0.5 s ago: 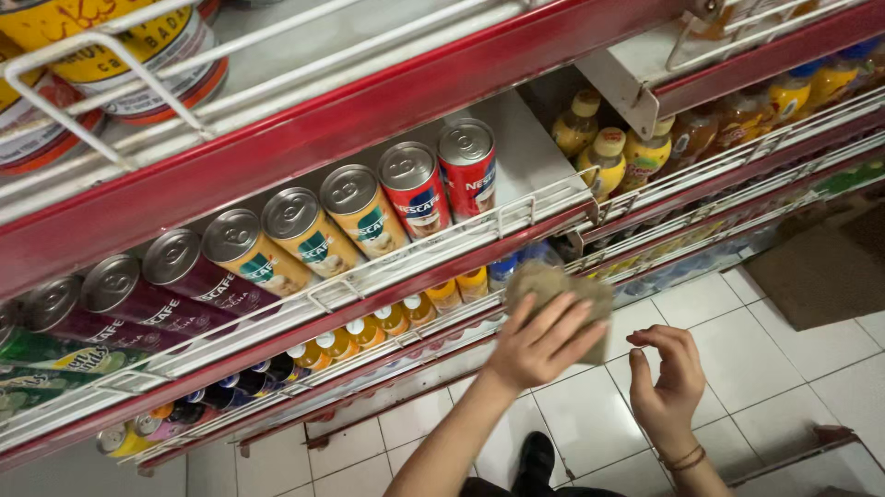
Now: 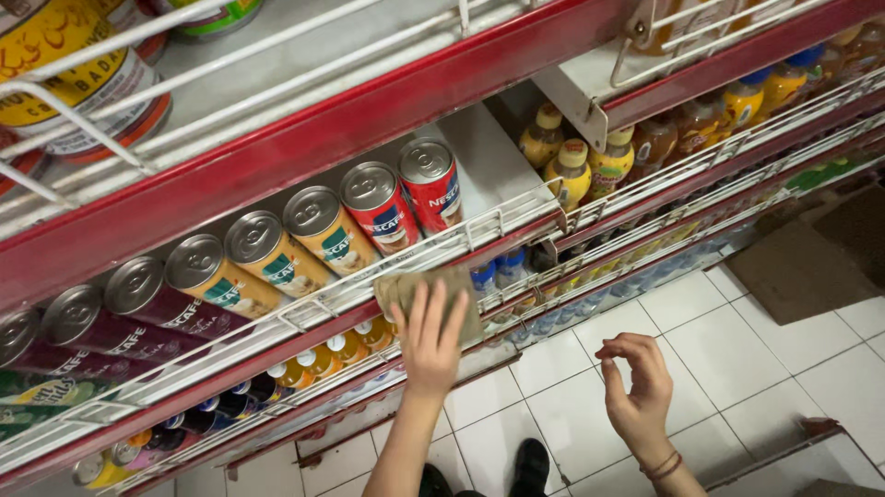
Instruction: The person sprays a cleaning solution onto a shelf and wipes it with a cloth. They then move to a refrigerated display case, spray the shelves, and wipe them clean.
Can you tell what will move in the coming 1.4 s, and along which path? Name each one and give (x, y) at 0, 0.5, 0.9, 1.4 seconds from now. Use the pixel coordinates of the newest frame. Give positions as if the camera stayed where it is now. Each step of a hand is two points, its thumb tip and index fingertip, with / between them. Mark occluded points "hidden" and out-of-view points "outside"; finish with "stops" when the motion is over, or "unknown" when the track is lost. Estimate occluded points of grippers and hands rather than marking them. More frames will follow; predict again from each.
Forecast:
olive green cloth: (429, 304) (546, 261) (570, 384) outside
left hand: (445, 325)/(460, 296) (552, 276)/(578, 242) (566, 396)/(573, 340) outside/(578, 486)
right hand: (607, 359)/(606, 346) (600, 369)/(601, 354) (606, 408)/(597, 368) outside

